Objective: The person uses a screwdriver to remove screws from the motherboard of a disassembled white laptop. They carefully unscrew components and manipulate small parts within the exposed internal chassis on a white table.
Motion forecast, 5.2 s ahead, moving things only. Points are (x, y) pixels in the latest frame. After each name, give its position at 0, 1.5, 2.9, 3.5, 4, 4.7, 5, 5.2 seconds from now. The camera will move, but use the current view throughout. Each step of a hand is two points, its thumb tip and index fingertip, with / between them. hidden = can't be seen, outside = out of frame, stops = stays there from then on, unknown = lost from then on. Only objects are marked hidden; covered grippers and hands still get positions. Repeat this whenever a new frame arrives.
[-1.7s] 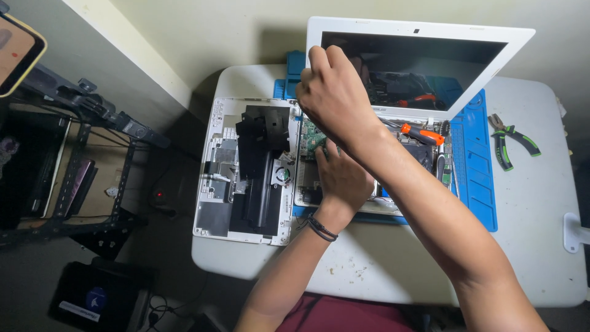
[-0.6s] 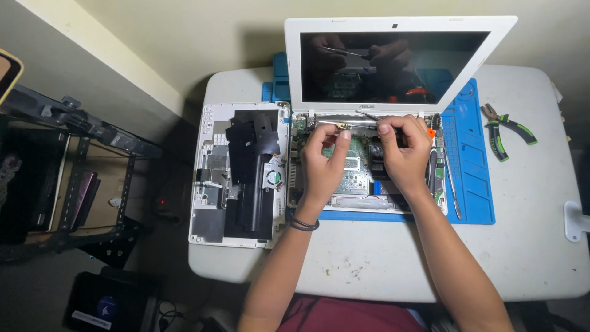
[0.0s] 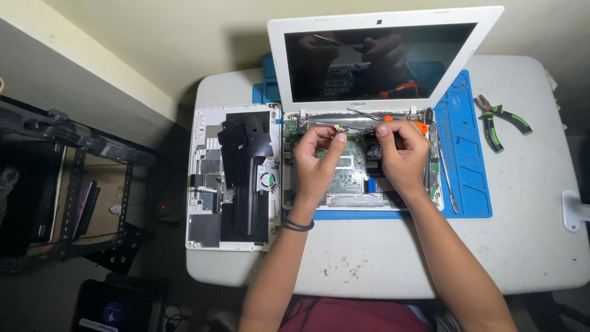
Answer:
black precision screwdriver with blue cap: (367, 131) (370, 129) (382, 139) (384, 136) (388, 133) (390, 132) (390, 124) (388, 122)
left hand: (344, 136)/(340, 132) (337, 132)/(337, 131) (322, 134)/(325, 134) (327, 136)/(325, 122) (331, 133)/(331, 129) (334, 136)/(334, 132) (329, 142)/(328, 137) (332, 153)/(329, 145)
right hand: (380, 125)/(377, 131) (384, 125)/(378, 126) (397, 145)/(402, 137) (414, 132)/(410, 134) (424, 129)/(417, 135) (421, 124)/(417, 136) (417, 120)/(415, 125) (410, 119)/(411, 118)

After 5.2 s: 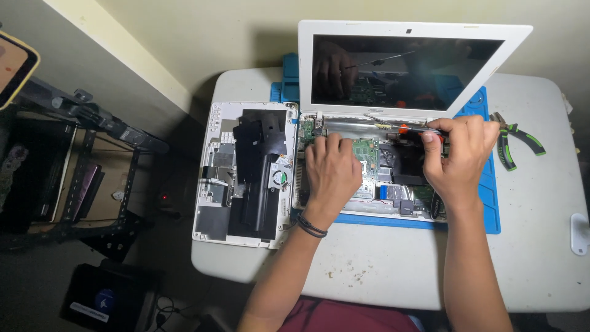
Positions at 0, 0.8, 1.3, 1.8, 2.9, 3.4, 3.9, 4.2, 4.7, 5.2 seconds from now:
black precision screwdriver with blue cap: (409, 130) (378, 122) (369, 119) (403, 122) (406, 121) (367, 117) (359, 116) (355, 115) (353, 108) (352, 104)
left hand: (349, 156)/(347, 148) (367, 174)/(349, 146) (363, 174)/(349, 146) (340, 142)/(339, 131) (344, 142)/(342, 138) (359, 163)/(343, 154) (360, 161)/(342, 152) (361, 162)/(340, 151) stops
right hand: (433, 129)/(433, 128) (382, 118)/(380, 117) (375, 110)/(371, 114) (434, 104)/(423, 115) (429, 103)/(420, 114) (394, 101)/(372, 110) (393, 103)/(365, 109) (371, 107)/(357, 113) (353, 95)/(355, 83) (354, 87)/(354, 69)

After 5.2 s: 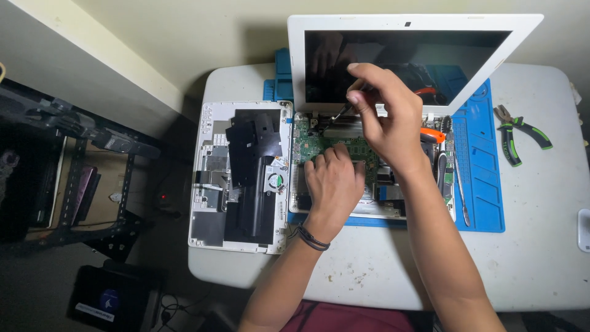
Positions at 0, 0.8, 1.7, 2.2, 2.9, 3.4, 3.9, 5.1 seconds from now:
black precision screwdriver with blue cap: (348, 106) (340, 109) (341, 106) (340, 104) (338, 107) (337, 112) (336, 114) (339, 116)
left hand: (362, 167)/(341, 154) (363, 166)/(340, 153) (364, 165)/(344, 150) (369, 169)/(353, 148) (369, 171)/(352, 148) (369, 171)/(353, 148) (368, 172)/(354, 158) (364, 159)/(353, 161)
right hand: (350, 88)/(349, 69) (350, 96)/(331, 100) (341, 92)/(339, 72) (344, 90)/(331, 68) (342, 95)/(325, 75) (341, 94)/(333, 80) (338, 97)/(333, 89) (340, 99)/(335, 88)

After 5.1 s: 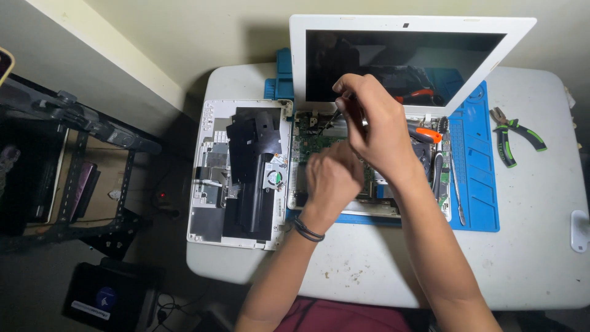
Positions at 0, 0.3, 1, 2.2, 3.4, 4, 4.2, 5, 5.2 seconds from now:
black precision screwdriver with blue cap: (338, 113) (338, 114) (339, 116) (395, 110) (411, 145) (395, 149) (393, 149) (390, 147) (386, 149)
left hand: (362, 157)/(352, 159) (313, 138)/(320, 128) (302, 135)/(320, 124) (389, 187)/(393, 191) (370, 158)/(390, 150) (364, 157)/(377, 150) (361, 159)/(375, 149) (358, 154)/(373, 147) (358, 152)/(373, 147)
right hand: (339, 96)/(335, 85) (344, 97)/(339, 92) (338, 98)/(335, 89) (425, 91)/(428, 84) (432, 138)/(433, 135) (414, 140)/(405, 144) (410, 143)/(402, 146) (400, 147)/(396, 140) (393, 151)/(391, 144)

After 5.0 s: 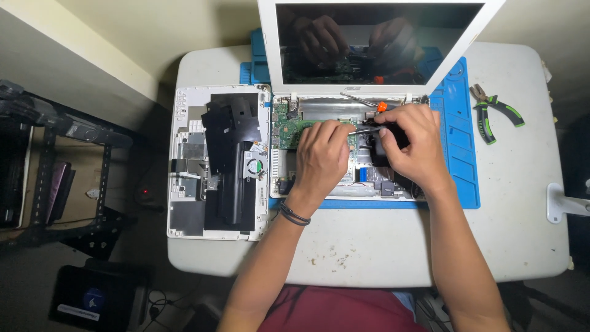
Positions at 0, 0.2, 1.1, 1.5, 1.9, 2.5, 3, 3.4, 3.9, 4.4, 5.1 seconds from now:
black precision screwdriver with blue cap: (371, 129) (367, 131) (385, 118) (389, 115) (386, 112) (395, 119) (376, 93) (385, 115) (393, 122) (406, 117) (405, 116)
left hand: (338, 138)/(353, 130) (338, 136)/(353, 129) (342, 129)/(346, 118) (340, 127)/(348, 114) (334, 126)/(345, 117) (343, 130)/(354, 120) (333, 125)/(345, 108) (339, 129)/(351, 117) (343, 132)/(357, 122) (352, 132)/(352, 118) (347, 128)/(351, 116)
right hand: (380, 128)/(376, 121) (373, 133)/(371, 126) (408, 110)/(412, 101) (418, 110)/(415, 100) (442, 100)/(428, 94) (406, 121)/(406, 101) (433, 106)/(429, 105) (419, 115)/(422, 99) (423, 114)/(420, 110) (441, 109)/(438, 105) (438, 111)/(440, 104)

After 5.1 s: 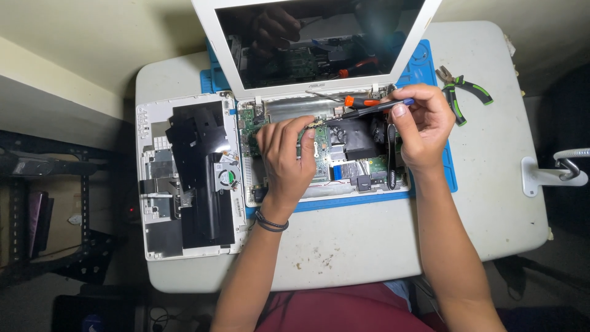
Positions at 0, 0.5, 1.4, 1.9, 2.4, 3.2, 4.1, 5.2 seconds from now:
black precision screwdriver with blue cap: (367, 111) (366, 111) (282, 95) (268, 95) (247, 87) (244, 97) (319, 146) (352, 143)
left hand: (310, 130)/(312, 118) (308, 130)/(312, 117) (331, 149)/(321, 135) (328, 149)/(320, 132) (325, 150)/(315, 147) (318, 151)/(314, 141) (293, 132)/(309, 139) (321, 136)/(333, 134)
right hand: (399, 102)/(401, 94) (401, 103)/(404, 93) (296, 83)/(301, 78) (280, 83)/(280, 78) (241, 64)/(264, 65) (259, 88)/(248, 82) (307, 101)/(307, 103) (262, 120)/(261, 115)

